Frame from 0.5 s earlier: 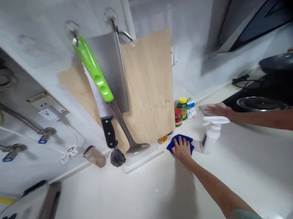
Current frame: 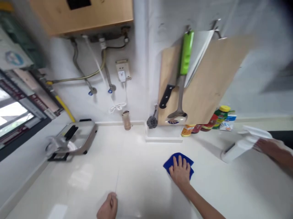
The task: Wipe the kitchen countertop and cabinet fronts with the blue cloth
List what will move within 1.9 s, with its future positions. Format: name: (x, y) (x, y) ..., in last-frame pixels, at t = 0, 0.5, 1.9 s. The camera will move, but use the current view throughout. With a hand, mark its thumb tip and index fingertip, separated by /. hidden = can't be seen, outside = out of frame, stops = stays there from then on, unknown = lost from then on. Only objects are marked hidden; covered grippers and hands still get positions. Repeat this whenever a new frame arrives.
blue cloth: (179, 165) (151, 199) outside
left hand: (113, 197)/(116, 198) (107, 216)/(110, 211) unknown
right hand: (172, 167)/(175, 157) (147, 208)/(144, 190) outside

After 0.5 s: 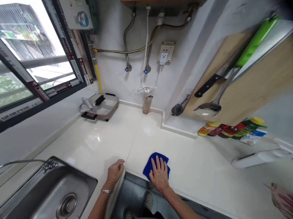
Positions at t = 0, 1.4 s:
blue cloth: (157, 167) (118, 174)
left hand: (121, 164)/(124, 163) outside
right hand: (151, 171)/(152, 159) (113, 180)/(112, 168)

